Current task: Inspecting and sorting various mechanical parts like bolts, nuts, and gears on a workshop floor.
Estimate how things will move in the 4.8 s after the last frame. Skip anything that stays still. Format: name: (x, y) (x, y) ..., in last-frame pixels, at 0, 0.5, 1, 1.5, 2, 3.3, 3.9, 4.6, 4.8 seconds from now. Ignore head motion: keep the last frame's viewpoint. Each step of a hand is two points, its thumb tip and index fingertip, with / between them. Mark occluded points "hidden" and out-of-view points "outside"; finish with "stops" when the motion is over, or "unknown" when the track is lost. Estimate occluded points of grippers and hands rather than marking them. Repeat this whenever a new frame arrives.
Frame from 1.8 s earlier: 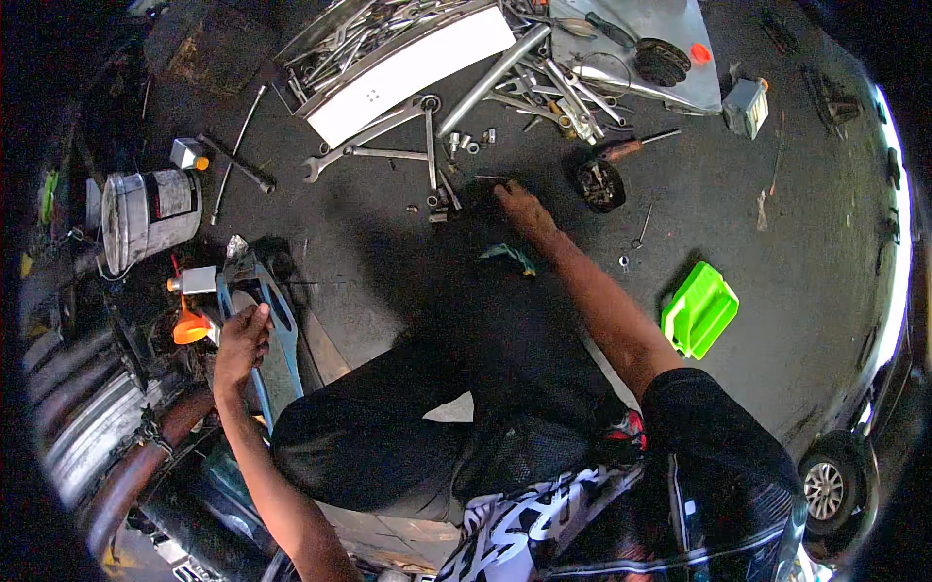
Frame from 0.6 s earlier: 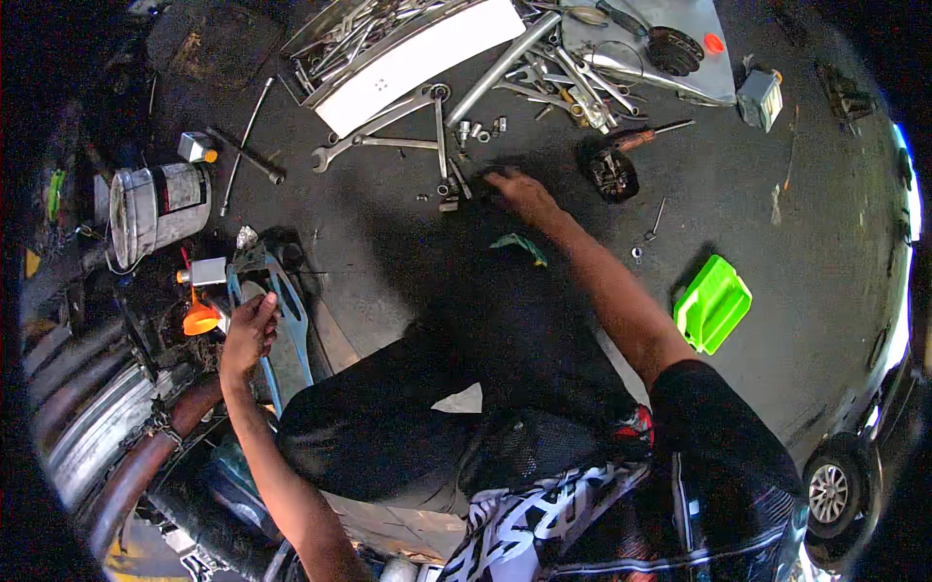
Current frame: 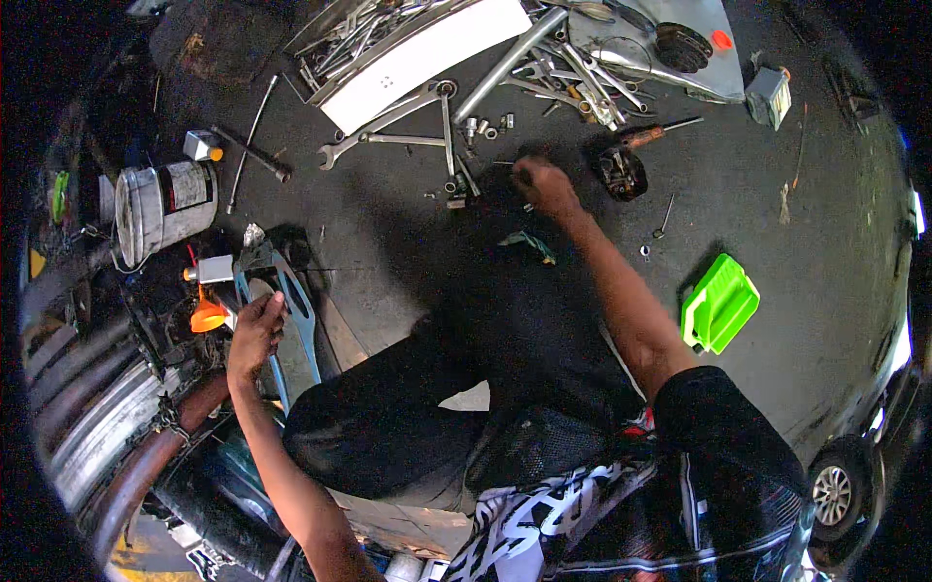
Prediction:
small silver nut: (491, 132) (491, 132) (491, 132) (491, 132) (491, 132) (550, 159) hidden hidden hidden
right hand: (519, 180)/(517, 167) (520, 197)/(504, 177) (515, 198)/(499, 185) (518, 201)/(498, 185) (620, 191)/(625, 173) (544, 170)/(555, 154) (622, 167)/(630, 157) (477, 148)/(477, 137) (471, 160)/(468, 146)

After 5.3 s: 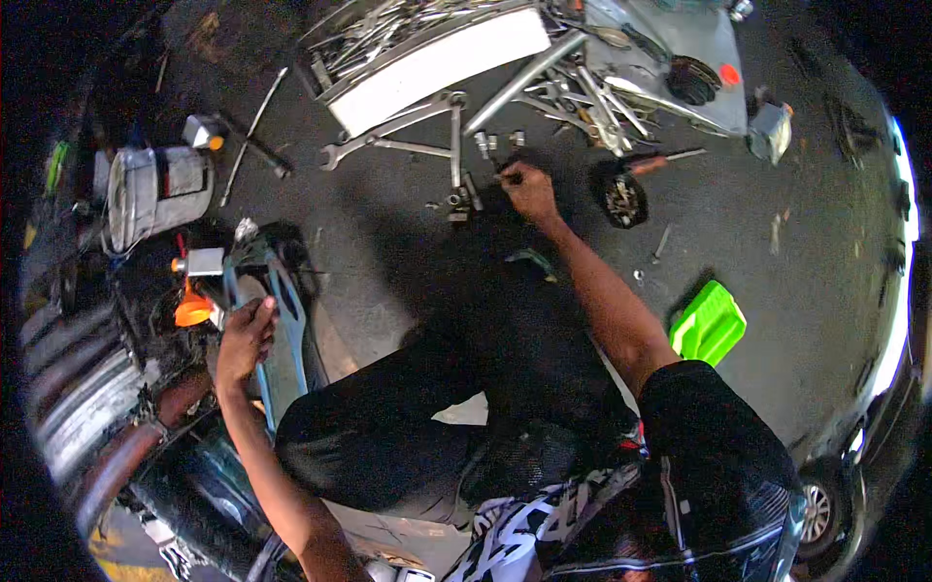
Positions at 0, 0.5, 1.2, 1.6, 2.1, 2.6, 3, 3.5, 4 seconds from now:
right hand: (504, 180)/(507, 172) (632, 211)/(639, 203) (641, 194)/(643, 179) (519, 172)/(522, 160) (428, 200)/(419, 184) (406, 167)/(413, 155) (589, 188)/(594, 177) (542, 214)/(542, 198) (506, 187)/(511, 177)

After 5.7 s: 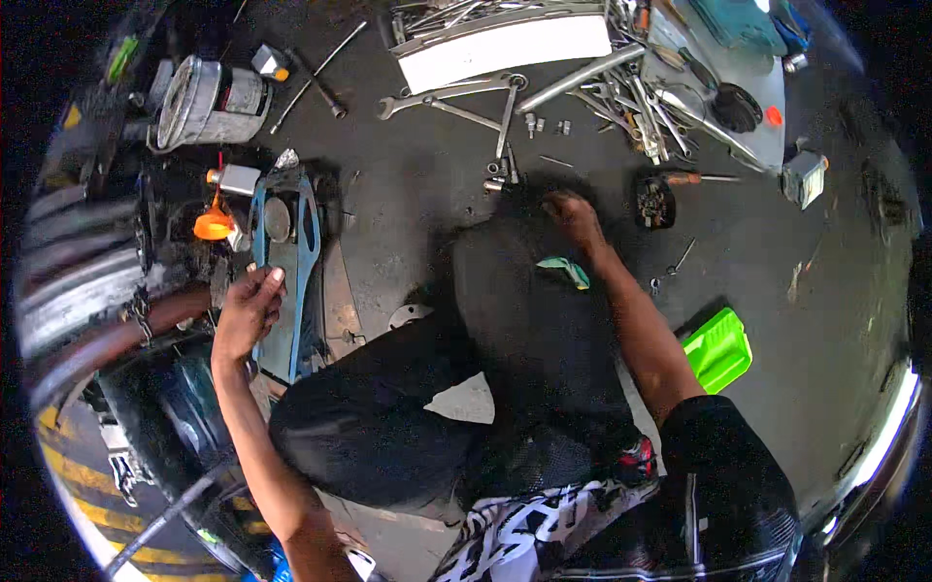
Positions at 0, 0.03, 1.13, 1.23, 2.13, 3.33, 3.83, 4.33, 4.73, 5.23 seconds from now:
left hand: (276, 273)/(276, 300) (276, 272)/(276, 299) (260, 307)/(263, 330) (258, 303)/(261, 325) (261, 317)/(263, 341) (262, 312)/(265, 333) (257, 323)/(261, 345) (252, 314)/(258, 334) (254, 293)/(255, 316) (258, 301)/(262, 322)
right hand: (549, 207)/(548, 195) (551, 208)/(550, 196) (643, 208)/(651, 203) (664, 208)/(673, 202) (478, 216)/(466, 206) (529, 194)/(524, 180) (543, 183)/(547, 174) (548, 184)/(556, 174) (673, 202)/(683, 195) (679, 284)/(690, 273)

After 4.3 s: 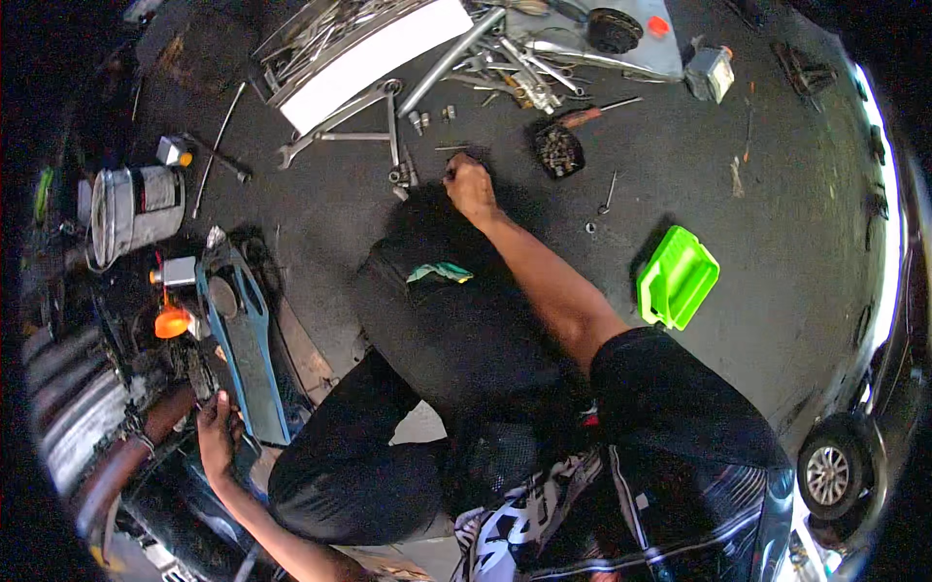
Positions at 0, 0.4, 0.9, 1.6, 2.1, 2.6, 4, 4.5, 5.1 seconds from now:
small black tray of bolts: (559, 150) (559, 150) (559, 150) (559, 150) (559, 150) (559, 150) (565, 148) (552, 149) (533, 145)
thin long bolt: (451, 147) (451, 147) (451, 147) (451, 147) (451, 147) (486, 140) hidden hidden hidden
left hand: (218, 390)/(231, 408) (213, 371)/(222, 391) (219, 377)/(230, 395) (214, 370)/(225, 389) (217, 368)/(228, 391) (209, 338)/(217, 358) (207, 304)/(214, 327) (208, 321)/(215, 344) (208, 312)/(215, 335)
right hand: (450, 173)/(455, 160) (575, 143)/(583, 133) (616, 220)/(623, 206) (566, 194)/(574, 185) (477, 174)/(475, 159) (498, 150)/(504, 144) (561, 161)/(573, 130) (536, 161)/(551, 114) (495, 130)/(501, 100)

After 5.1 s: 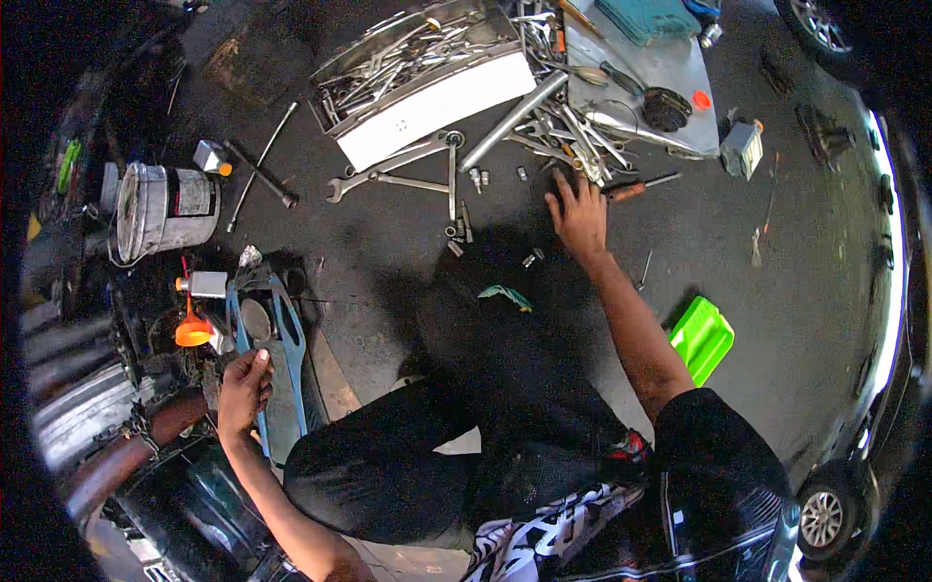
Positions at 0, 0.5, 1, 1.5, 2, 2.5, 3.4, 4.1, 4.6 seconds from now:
left hand: (263, 349)/(267, 371) (260, 348)/(267, 371) (260, 370)/(266, 392) (265, 380)/(273, 401) (292, 336)/(293, 364) (371, 209)/(356, 225) (201, 70)/(197, 100) (186, 203)/(186, 226) (193, 183)/(192, 205)
right hand: (554, 200)/(563, 172) (536, 159)/(537, 157) (592, 219)/(599, 209) (638, 276)/(653, 277) (623, 268)/(632, 271) (534, 106)/(534, 106) (486, 53)/(490, 50) (472, 18)/(478, 23) (475, 20)/(486, 18)

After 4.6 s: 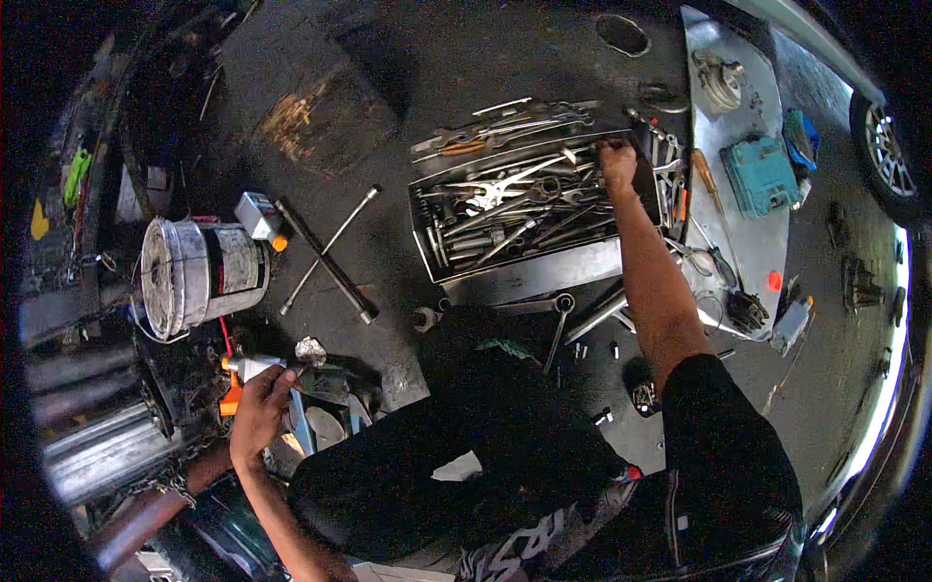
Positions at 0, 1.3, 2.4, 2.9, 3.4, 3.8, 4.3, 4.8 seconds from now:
yellow tape roll: hidden hidden (336, 341) (306, 331) stops
left hand: (291, 372)/(292, 390) (286, 386)/(293, 400) (330, 356)/(324, 357) (294, 339)/(291, 344) (301, 342)/(298, 348) (296, 347)/(293, 358) stops
right hand: (604, 145)/(613, 143) (582, 171)/(589, 160) (437, 271)/(437, 251) (531, 168)/(533, 159) (492, 219)/(488, 206) (593, 144)/(601, 140) (585, 140)/(603, 146) (549, 156)/(577, 142)

